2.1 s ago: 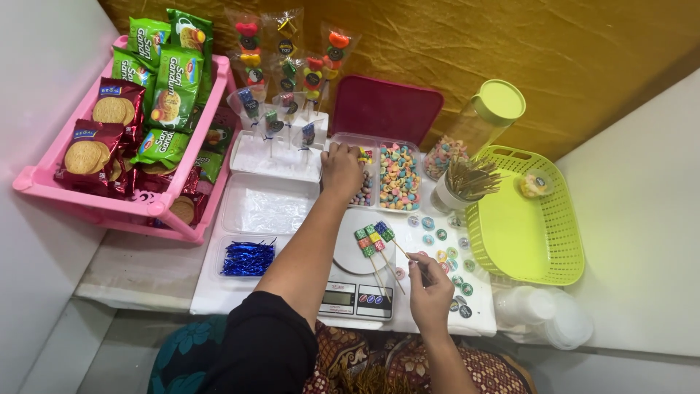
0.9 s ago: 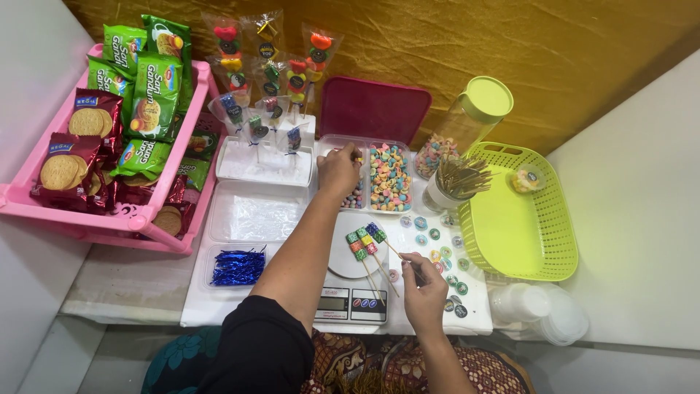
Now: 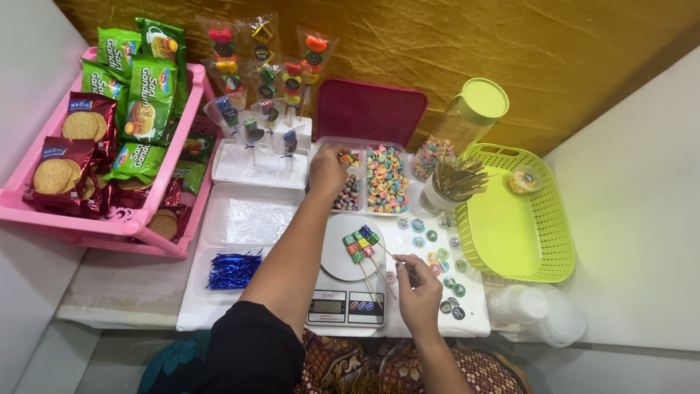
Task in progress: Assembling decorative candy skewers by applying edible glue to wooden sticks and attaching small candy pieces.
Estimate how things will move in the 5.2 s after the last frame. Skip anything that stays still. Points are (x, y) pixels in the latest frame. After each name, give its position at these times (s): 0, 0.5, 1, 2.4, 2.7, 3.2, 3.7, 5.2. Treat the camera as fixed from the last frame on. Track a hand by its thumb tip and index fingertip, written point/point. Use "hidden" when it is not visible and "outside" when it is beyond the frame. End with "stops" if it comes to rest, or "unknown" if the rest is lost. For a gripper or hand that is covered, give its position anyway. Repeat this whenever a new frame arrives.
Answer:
wooden skewer with blue and green candies: (377, 242) (379, 243) (378, 246) (353, 276) (355, 277) (356, 279) (355, 274) (343, 278)
orange wrapped square candy: (346, 160) (347, 160) (350, 189) (334, 249) (337, 250) (339, 253) (338, 253) (331, 256)
left hand: (342, 165)/(348, 154) (349, 166)/(349, 159) (349, 196)/(349, 184) (336, 253)/(333, 245) (338, 254)/(336, 247) (341, 255)/(338, 248) (324, 253)/(326, 240) (264, 212)/(268, 207)
right hand: (398, 269)/(395, 258) (399, 270)/(396, 258) (398, 272)/(393, 264) (379, 295)/(373, 288) (378, 295)/(372, 288) (375, 296)/(369, 287) (377, 299)/(369, 287) (368, 295)/(362, 288)

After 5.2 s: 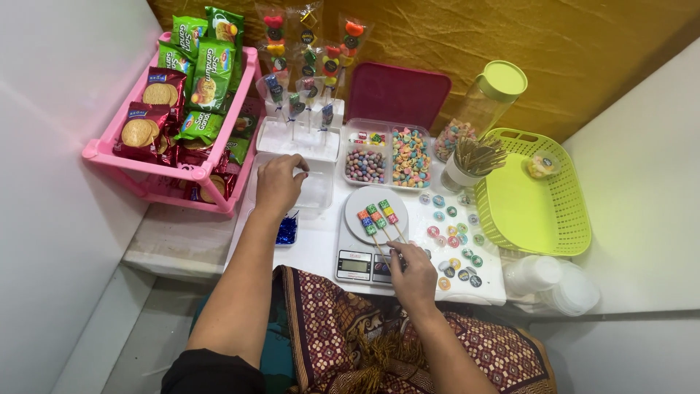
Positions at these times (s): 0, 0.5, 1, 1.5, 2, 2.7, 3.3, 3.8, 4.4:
wooden skewer with blue and green candies: (373, 234) (371, 233) (371, 233) (371, 233) (371, 233) (374, 226) (388, 222) (384, 223) (380, 223)
orange wrapped square candy: (362, 216) (360, 213) (360, 213) (360, 213) (360, 213) (360, 208) (370, 200) (367, 203) (359, 206)
small clear plastic bag: (307, 186) (302, 183) (296, 180) (367, 194) (364, 202) (322, 193) (325, 201) (323, 203) (364, 210)
left hand: (303, 177)/(306, 172) (312, 178)/(315, 174) (306, 172)/(309, 169) (370, 194)/(377, 179) (352, 196)/(351, 188) (322, 190)/(318, 193) (325, 190)/(321, 191) (334, 193)/(323, 189) (369, 218)/(360, 201)
right hand: (395, 251)/(390, 245) (407, 248)/(400, 224) (591, 272)/(596, 284) (378, 207)/(377, 201) (386, 205)/(380, 212) (393, 252)/(392, 248) (404, 242)/(404, 239) stops

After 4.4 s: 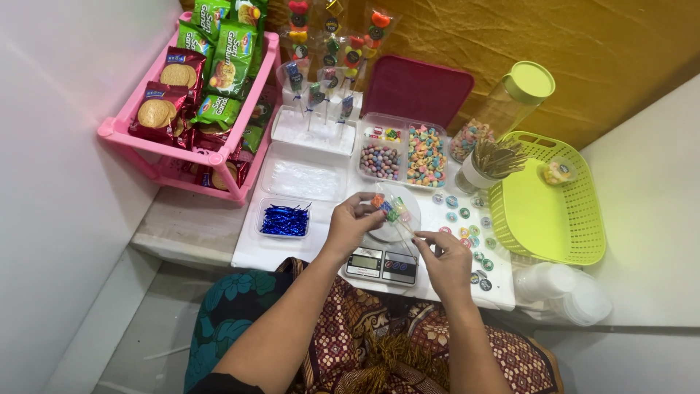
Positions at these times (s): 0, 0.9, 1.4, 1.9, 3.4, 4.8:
orange wrapped square candy: (377, 201) (367, 191) (365, 191) (391, 205) (393, 204) (383, 204)
small clear plastic bag: (385, 205) (378, 201) (378, 202) (397, 214) (398, 214) (389, 214)
left hand: (385, 213)/(376, 197) (393, 221)/(383, 206) (385, 211)/(381, 204) (406, 228)/(402, 220) (406, 227)/(401, 224) (399, 237)/(390, 227)
right hand: (416, 241)/(416, 236) (417, 241)/(416, 238) (416, 246)/(416, 237) (419, 233)/(422, 221) (411, 232)/(409, 229) (411, 238)/(400, 227)

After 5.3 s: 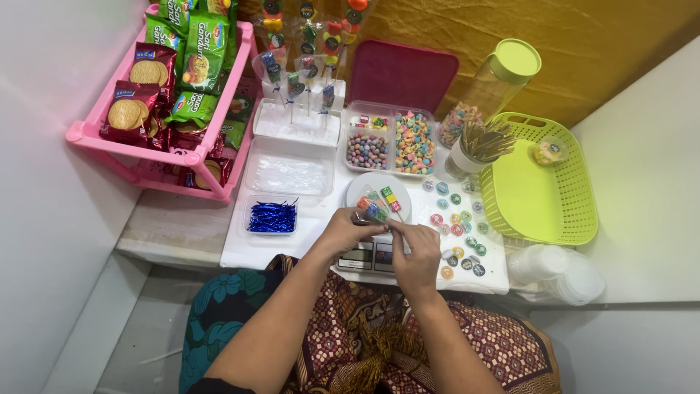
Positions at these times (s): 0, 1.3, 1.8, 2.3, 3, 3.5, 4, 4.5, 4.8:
wooden skewer with blue and green candies: (384, 219) (389, 221) (397, 220) (388, 225) (388, 222) (391, 221) (395, 222) (399, 220) (400, 218)
orange wrapped square candy: (363, 205) (366, 208) (376, 204) (361, 213) (365, 211) (369, 207) (373, 206) stops
small clear plastic bag: (372, 211) (376, 213) (384, 210) (372, 219) (374, 215) (378, 213) (382, 212) (385, 209) (386, 208)
blue metallic twist tie: hidden (282, 203) (364, 212) hidden hidden (385, 231) (392, 231) stops
left hand: (385, 231)/(375, 220) (279, 200)/(281, 198) (355, 215)/(364, 196) (389, 233)/(379, 212) (389, 237)/(388, 234) (387, 227)/(387, 224) (386, 239)/(384, 229) (391, 239)/(387, 233) (395, 241)/(390, 232)
right hand: (395, 229)/(387, 222) (402, 228)/(394, 222) (409, 228)/(402, 221) (399, 231)/(394, 221) (400, 231)/(397, 227) (403, 230)/(401, 225) (404, 231)/(404, 226) (411, 228)/(409, 224) (412, 228)/(410, 223)

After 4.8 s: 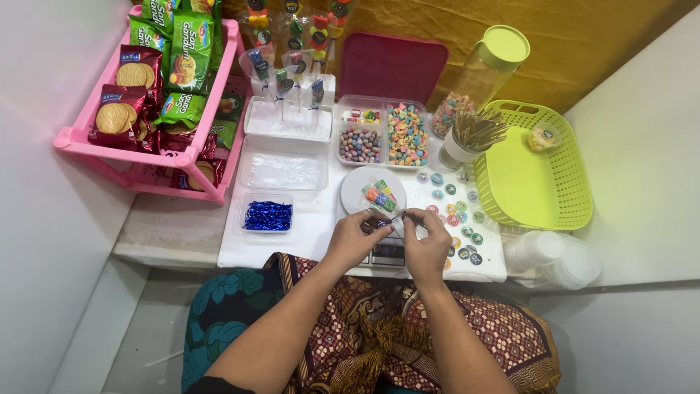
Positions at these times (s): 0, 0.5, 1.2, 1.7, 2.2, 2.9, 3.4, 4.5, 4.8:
wooden skewer with blue and green candies: (394, 209) (382, 211) (384, 217) (388, 219) (383, 219) (380, 215) (379, 213) (381, 215) (373, 215)
orange wrapped square candy: (371, 194) (361, 197) (365, 200) (371, 201) (366, 202) (361, 199) (362, 197) (360, 197) (347, 201)
small clear plastic bag: (380, 199) (370, 204) (375, 209) (379, 211) (373, 210) (369, 206) (367, 205) (369, 204) (358, 208)
left hand: (390, 232)/(385, 224) (379, 213)/(375, 210) (381, 218)/(377, 215) (378, 224)/(376, 217) (384, 224)/(376, 213) (380, 218)/(369, 204) (381, 217)/(371, 205) (383, 228)/(375, 211) (380, 224)/(365, 213)
right hand: (406, 218)/(404, 213) (391, 221)/(395, 212) (398, 222)/(397, 208) (405, 217)/(398, 214) (399, 218)/(392, 212) (390, 220)/(388, 219) (388, 221)/(386, 220) (392, 220)/(386, 218) (381, 226)/(379, 213)

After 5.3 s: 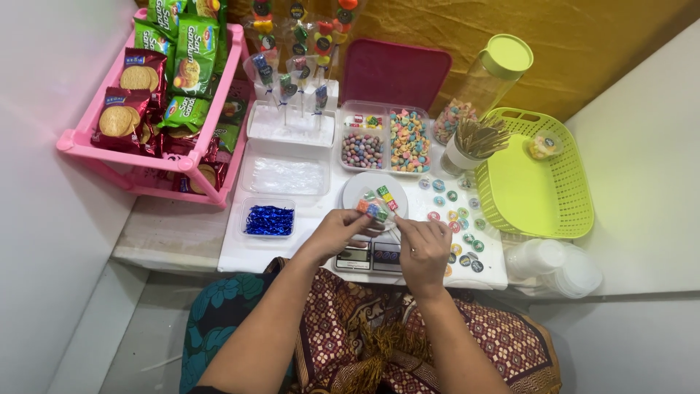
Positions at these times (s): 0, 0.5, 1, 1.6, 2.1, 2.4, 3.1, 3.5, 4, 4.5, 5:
wooden skewer with blue and green candies: (386, 218) (408, 207) (407, 208) (407, 208) (383, 218) (385, 214) (392, 211) (392, 210) (393, 211) (387, 217) (386, 221)
orange wrapped square candy: (362, 206) (384, 193) (383, 194) (384, 194) (357, 211) (358, 205) (373, 195) (373, 195) (375, 195) (361, 204) hidden
small clear plastic bag: (372, 211) (393, 198) (392, 199) (392, 199) (367, 215) (369, 210) (381, 201) (381, 201) (382, 201) (372, 210) hidden
blue metallic twist tie: hidden hidden hidden (362, 227) (371, 225) (377, 225) (391, 223) (394, 223) (398, 225) (391, 228) hidden
left hand: (372, 216)/(373, 221) (357, 240)/(368, 238) (355, 241)/(362, 235) (352, 234)/(357, 227) (378, 227)/(373, 212) (380, 226)/(375, 215) (384, 228)/(385, 221) (388, 231)/(390, 227) (390, 236)/(396, 227) (384, 224)/(381, 225) (377, 230)/(390, 224)
right hand: (402, 222)/(394, 217) (421, 214)/(413, 210) (419, 215)/(411, 211) (419, 216)/(412, 211) (396, 222)/(387, 219) (394, 225)/(389, 213) (401, 223)/(401, 218) (405, 222)/(402, 218) (407, 221)/(404, 218) (399, 223)/(393, 222) (396, 226)/(390, 224)

